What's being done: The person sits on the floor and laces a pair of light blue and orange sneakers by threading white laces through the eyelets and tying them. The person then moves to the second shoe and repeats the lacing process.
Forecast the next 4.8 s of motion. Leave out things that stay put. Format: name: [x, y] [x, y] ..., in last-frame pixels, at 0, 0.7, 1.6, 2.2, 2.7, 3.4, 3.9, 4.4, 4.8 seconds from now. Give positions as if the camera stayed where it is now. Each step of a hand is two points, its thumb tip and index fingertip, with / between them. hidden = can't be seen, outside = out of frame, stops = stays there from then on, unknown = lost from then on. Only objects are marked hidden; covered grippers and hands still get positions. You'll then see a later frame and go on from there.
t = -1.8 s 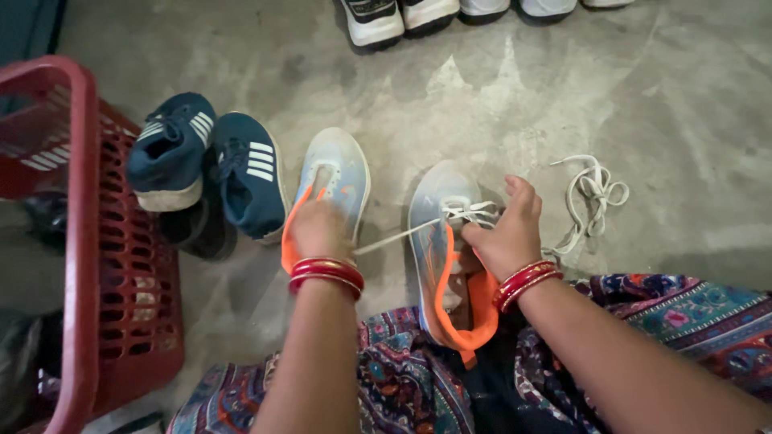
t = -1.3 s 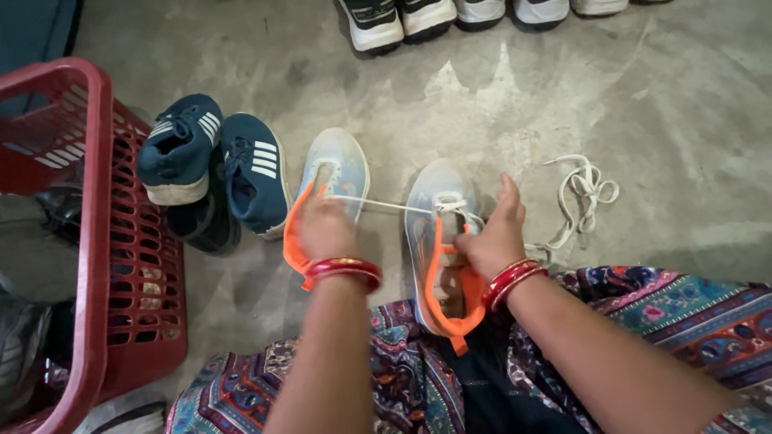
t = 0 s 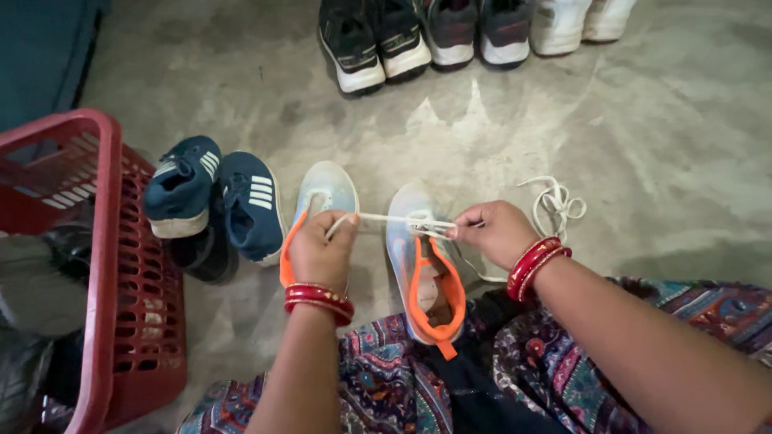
light blue and orange sneaker: [425, 263] [428, 260] [438, 260] [441, 263] [441, 263] [437, 261] stops
white shoelace: [415, 223] [405, 238] [430, 226] [428, 226] [428, 227] [435, 229] [456, 224] [444, 232] [454, 232]
left hand: [354, 215]/[352, 221] [318, 186]/[319, 180] [435, 239]/[429, 236] [437, 241]/[432, 238] [441, 244]/[432, 241] [435, 238]/[436, 232] [442, 252]/[427, 223] [414, 258]/[391, 213] [413, 259]/[398, 217]
right hand: [452, 236]/[454, 238] [434, 264]/[452, 232] [461, 248]/[448, 238] [459, 248]/[447, 240] [460, 248]/[446, 236] [450, 245]/[447, 238] [489, 199]/[487, 201] [473, 243]/[469, 237] [492, 205]/[496, 205]

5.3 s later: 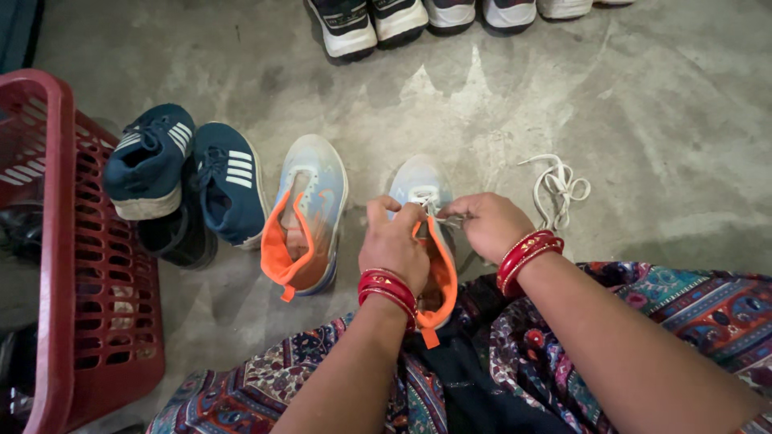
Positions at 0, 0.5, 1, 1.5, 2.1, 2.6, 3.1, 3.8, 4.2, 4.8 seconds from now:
light blue and orange sneaker: [428, 241] [414, 239] [412, 239] [412, 241] [424, 240] [423, 241] [420, 246] [416, 243] stops
white shoelace: [434, 211] [438, 217] [410, 201] [428, 208] [440, 209] [436, 208] [428, 203] [421, 189] [398, 194] [417, 198]
left hand: [411, 241]/[423, 220] [400, 234]/[386, 208] [390, 231]/[386, 213] [404, 242]/[391, 220] [411, 252]/[432, 218] [415, 243]/[391, 200] [411, 235]/[412, 215] [368, 207]/[379, 207] [404, 214]/[399, 219] [412, 233]/[407, 218]
right hand: [469, 221]/[443, 212] [506, 237]/[508, 235] [437, 228]/[447, 218] [468, 223]/[471, 233] [481, 188]/[483, 203] [476, 219]/[469, 195] [452, 160]/[442, 149] [464, 179]/[465, 159] [422, 210]/[386, 187] [430, 200]/[426, 195]

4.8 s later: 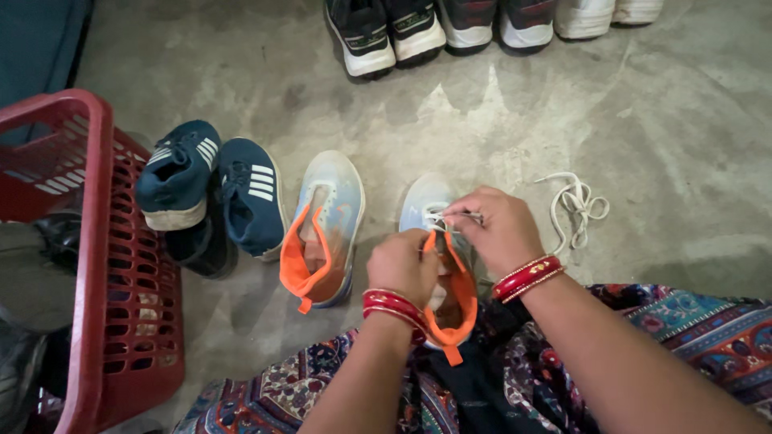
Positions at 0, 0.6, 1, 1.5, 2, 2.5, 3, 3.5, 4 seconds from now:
light blue and orange sneaker: [439, 257] [434, 258] [435, 258] [436, 260] [437, 261] [437, 259] [438, 258] [423, 240] [450, 243]
white shoelace: [440, 218] [439, 218] [439, 218] [439, 223] [440, 224] [439, 224] [440, 222] [422, 210] [442, 215]
left hand: [434, 252]/[429, 237] [412, 247]/[420, 237] [414, 248]/[422, 236] [419, 238]/[426, 236] [422, 237]/[426, 238] [425, 241]/[424, 239] [429, 239]/[425, 238] [407, 228]/[405, 225] [368, 223]/[361, 223]
right hand: [453, 220]/[449, 215] [439, 239]/[443, 238] [438, 237]/[440, 237] [439, 243]/[438, 244] [441, 238]/[439, 233] [442, 238]/[439, 233] [448, 240]/[448, 202] [426, 252]/[444, 223] [457, 232]/[473, 231]

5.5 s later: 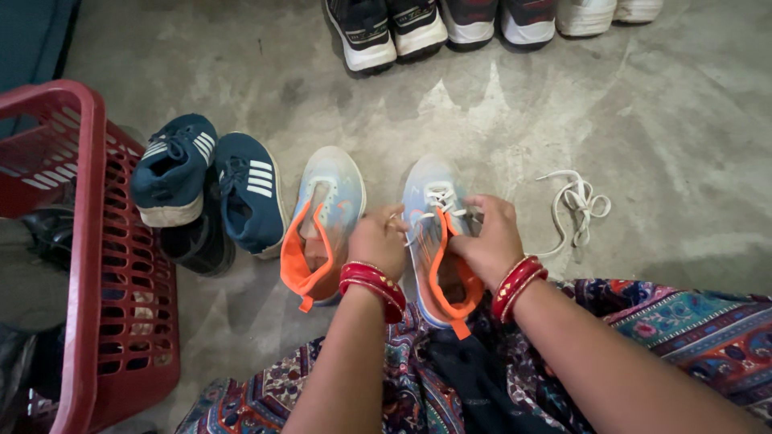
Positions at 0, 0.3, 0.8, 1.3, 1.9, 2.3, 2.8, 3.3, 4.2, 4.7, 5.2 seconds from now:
light blue and orange sneaker: [438, 241] [440, 239] [442, 238] [451, 238] [451, 237] [451, 234] [449, 235] [447, 236] [457, 243] stops
white shoelace: [437, 207] [438, 205] [438, 199] [440, 197] [438, 195] [439, 194] [441, 196] [457, 211] [470, 220] [475, 221] [459, 215]
left hand: [394, 217]/[398, 203] [415, 219]/[407, 215] [437, 224]/[434, 218] [448, 224]/[443, 223] [452, 222]/[448, 220] [453, 218]/[450, 219] [448, 219]/[448, 213] [455, 237]/[436, 198] [455, 246]/[445, 230] [446, 244]/[426, 214] [443, 238]/[444, 212]
right hand: [452, 239]/[466, 200] [447, 234]/[463, 214] [448, 232]/[460, 218] [469, 223]/[457, 217] [469, 220]/[458, 217] [467, 221]/[456, 216] [466, 218]/[460, 216] [491, 205]/[490, 207] [524, 227]/[508, 234] [534, 206]/[539, 210] [471, 229]/[469, 225]

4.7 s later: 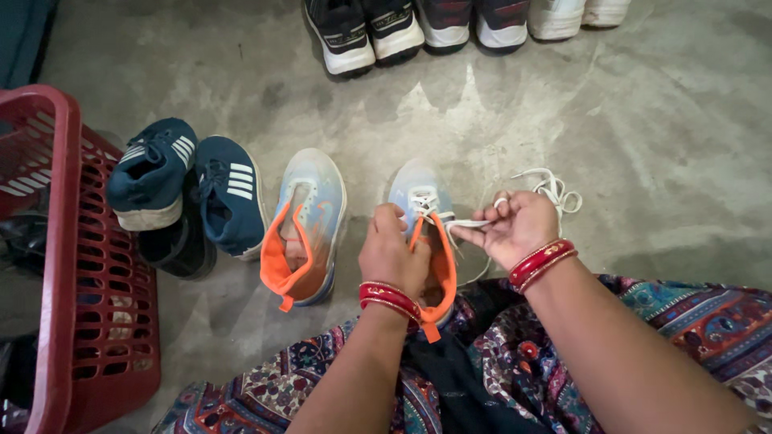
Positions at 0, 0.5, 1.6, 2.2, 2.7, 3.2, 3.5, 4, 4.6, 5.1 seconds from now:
white shoelace: [448, 219] [433, 213] [441, 214] [453, 211] [436, 204] [425, 211] stops
left hand: [420, 242]/[399, 213] [416, 236]/[417, 210] [425, 232]/[420, 201] [453, 230]/[447, 221] [403, 205]/[399, 201] [429, 225]/[427, 223] [411, 239]/[403, 223] [418, 250]/[413, 235] [403, 240]/[401, 232] [405, 241]/[405, 230]
right hand: [503, 203]/[507, 207] [444, 226]/[442, 223] [471, 202]/[475, 192] [481, 174]/[468, 147] [477, 198]/[473, 196] [441, 235]/[431, 215] [449, 222]/[443, 213] [434, 230]/[428, 224] [423, 238]/[424, 234] [425, 236]/[427, 235]

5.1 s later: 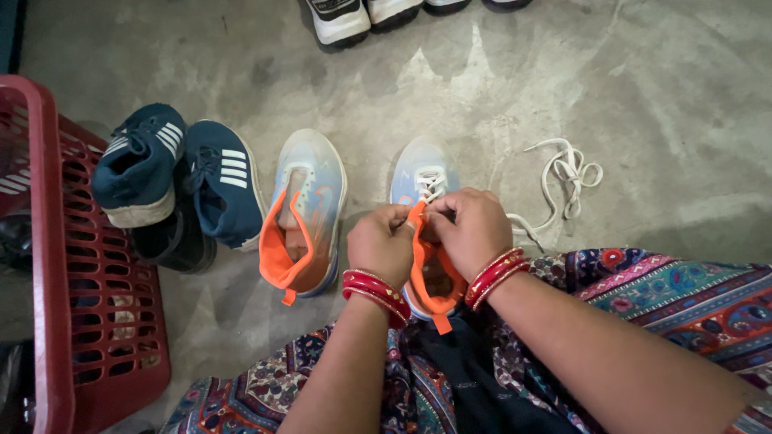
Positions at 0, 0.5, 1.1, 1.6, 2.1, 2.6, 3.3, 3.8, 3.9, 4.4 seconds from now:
white shoelace: [431, 188] [429, 188] [425, 191] [421, 185] [420, 181] [411, 213] [412, 210] [428, 197] [429, 197] [422, 189]
left hand: [409, 221]/[408, 209] [411, 219]/[414, 210] [413, 219]/[416, 215] [411, 217]/[409, 210] [400, 209]/[400, 205] [321, 199]/[329, 201] [342, 197]/[339, 202] [419, 249]/[402, 191] [418, 250]/[409, 193] [428, 229]/[398, 194]
right hand: [430, 215]/[432, 214] [424, 216]/[427, 215] [429, 214]/[437, 202] [430, 212]/[440, 198] [412, 223]/[416, 202] [413, 234]/[433, 175] [421, 234]/[445, 183] [460, 202]/[463, 210] [462, 202]/[463, 211] [437, 225]/[444, 181]

